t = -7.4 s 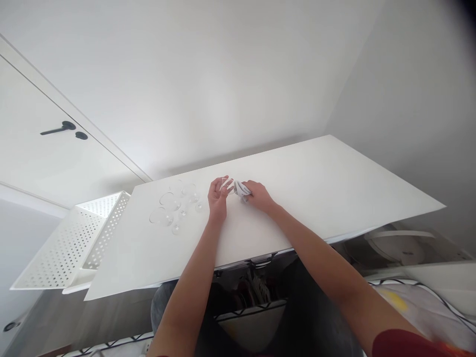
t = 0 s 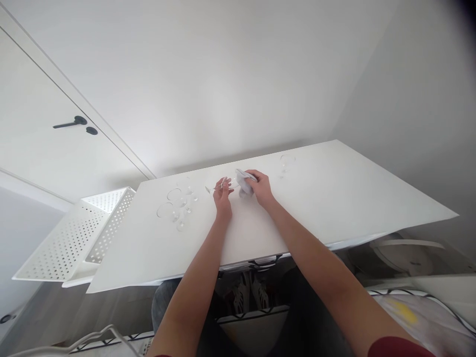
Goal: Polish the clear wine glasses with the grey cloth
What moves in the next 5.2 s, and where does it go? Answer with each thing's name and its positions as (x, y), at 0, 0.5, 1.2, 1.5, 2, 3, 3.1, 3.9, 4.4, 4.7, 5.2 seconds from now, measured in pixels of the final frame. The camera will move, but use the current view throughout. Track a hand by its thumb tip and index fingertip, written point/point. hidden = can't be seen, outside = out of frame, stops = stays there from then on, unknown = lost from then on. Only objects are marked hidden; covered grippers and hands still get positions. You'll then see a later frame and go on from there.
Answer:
grey cloth: (245, 181) (231, 186) (233, 187) (236, 186) (237, 185) (245, 185) (246, 182) (246, 181) (255, 179) (249, 173) (246, 176)
clear wine glass: (226, 185) (223, 186) (223, 185) (226, 184) (227, 184) (232, 183) (232, 182) (233, 181) (249, 187) (243, 181) (238, 178)
left hand: (225, 182)/(229, 180) (221, 182)/(224, 182) (222, 183)/(223, 177) (222, 182)/(226, 177) (223, 182)/(225, 176) (236, 187)/(231, 179) (234, 185)/(230, 178) (230, 183)/(229, 177) (246, 191)/(252, 187) (236, 184)/(235, 178) (240, 184)/(245, 190)
right hand: (245, 180)/(243, 176) (235, 192)/(227, 183) (237, 193)/(230, 184) (241, 190)/(236, 184) (237, 188)/(235, 184) (247, 173)/(247, 180) (248, 171)/(247, 177) (245, 177)/(248, 175) (257, 169)/(259, 169) (255, 167)/(259, 175) (256, 165)/(249, 175)

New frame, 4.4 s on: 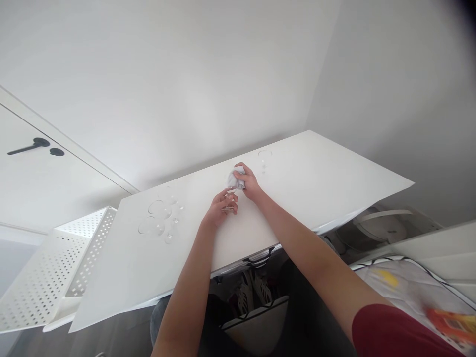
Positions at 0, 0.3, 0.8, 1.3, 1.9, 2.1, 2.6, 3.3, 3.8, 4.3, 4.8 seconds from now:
grey cloth: (236, 179) (230, 174) (227, 177) (223, 179) (232, 185) (234, 185) (213, 184) (231, 179) (223, 178) (220, 185) (222, 196)
clear wine glass: (232, 187) (226, 183) (220, 180) (223, 184) (232, 188) (233, 189) (219, 188) (230, 186) (220, 182) (212, 184) (212, 190)
left hand: (228, 193)/(235, 188) (218, 187)/(217, 181) (222, 186)/(228, 192) (220, 187)/(229, 198) (235, 194)/(234, 203) (234, 197)/(237, 205) (220, 186)/(227, 194) (233, 197)/(231, 200) (225, 189)/(229, 198) (224, 188)/(219, 186) (222, 193)/(214, 182)
right hand: (236, 169)/(239, 169) (234, 167)/(240, 175) (234, 166)/(230, 176) (232, 167)/(221, 177) (231, 172)/(224, 181) (235, 166)/(225, 178) (218, 184)/(210, 180) (227, 173)/(227, 174) (226, 172)/(217, 179) (222, 177)/(216, 181) (219, 189)/(217, 194)

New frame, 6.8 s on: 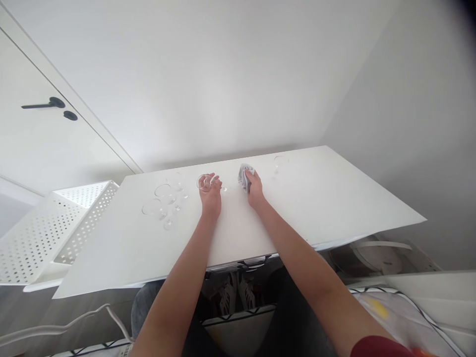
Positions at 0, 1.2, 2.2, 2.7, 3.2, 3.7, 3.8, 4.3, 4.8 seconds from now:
grey cloth: (245, 177) (241, 178) (235, 188) (225, 201) hidden hidden hidden hidden hidden
clear wine glass: (210, 184) (223, 183) (216, 181) (218, 180) (249, 169) (265, 168) (266, 167) (268, 167) (271, 167)
left hand: (219, 180)/(210, 177) (236, 186)/(224, 178) (227, 181)/(213, 178) (227, 182)/(217, 176) (213, 179)/(215, 175) (216, 179)/(220, 179) (216, 180)/(220, 181) (217, 180)/(221, 184) (217, 180)/(221, 185)
right hand: (245, 169)/(244, 171) (238, 173)/(236, 179) (231, 186)/(233, 188) (227, 202)/(222, 199) (243, 196)/(243, 191) (250, 196)/(253, 190) (251, 195)/(254, 189) (249, 195)/(253, 190) (254, 194)/(257, 190)

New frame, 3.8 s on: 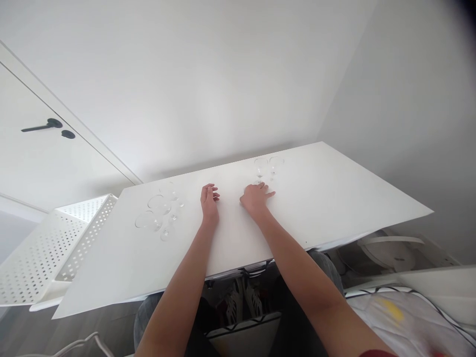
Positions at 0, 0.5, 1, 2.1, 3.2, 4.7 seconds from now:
grey cloth: hidden hidden hidden (190, 189) (226, 191) (209, 191)
clear wine glass: (171, 193) (171, 193) (171, 193) (183, 188) (205, 193) (198, 188)
left hand: (210, 186)/(215, 187) (211, 187)/(216, 190) (212, 187)/(216, 191) (193, 190)/(202, 182) (195, 186)/(202, 184) (198, 186)/(200, 179)
right hand: (248, 199)/(251, 192) (245, 199)/(250, 193) (250, 198)/(253, 193) (190, 190)/(186, 188) (231, 178)/(231, 177) (214, 191)/(208, 186)

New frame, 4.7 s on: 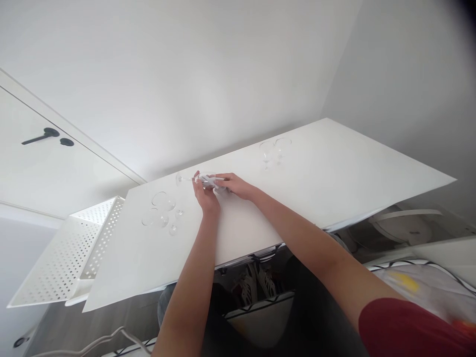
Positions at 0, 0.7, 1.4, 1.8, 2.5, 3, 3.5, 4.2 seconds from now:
grey cloth: (210, 183) (213, 181) (221, 185) (215, 179) (222, 179) (222, 178) (223, 177) (238, 171)
clear wine glass: (199, 181) (204, 179) (207, 178) stops
left hand: (198, 179)/(200, 172) (200, 179)/(207, 170) (206, 177)/(210, 171) (204, 177)/(210, 170) (209, 176)/(210, 169) (209, 177)/(212, 172) (213, 176)/(209, 168) (210, 178)/(202, 177)
right hand: (215, 182)/(209, 178) (217, 185)/(209, 178) (218, 183)/(213, 184) (219, 180)/(214, 175) (223, 176)/(220, 181) (225, 175)/(222, 179) (226, 174)/(223, 179) (236, 160)/(235, 165)

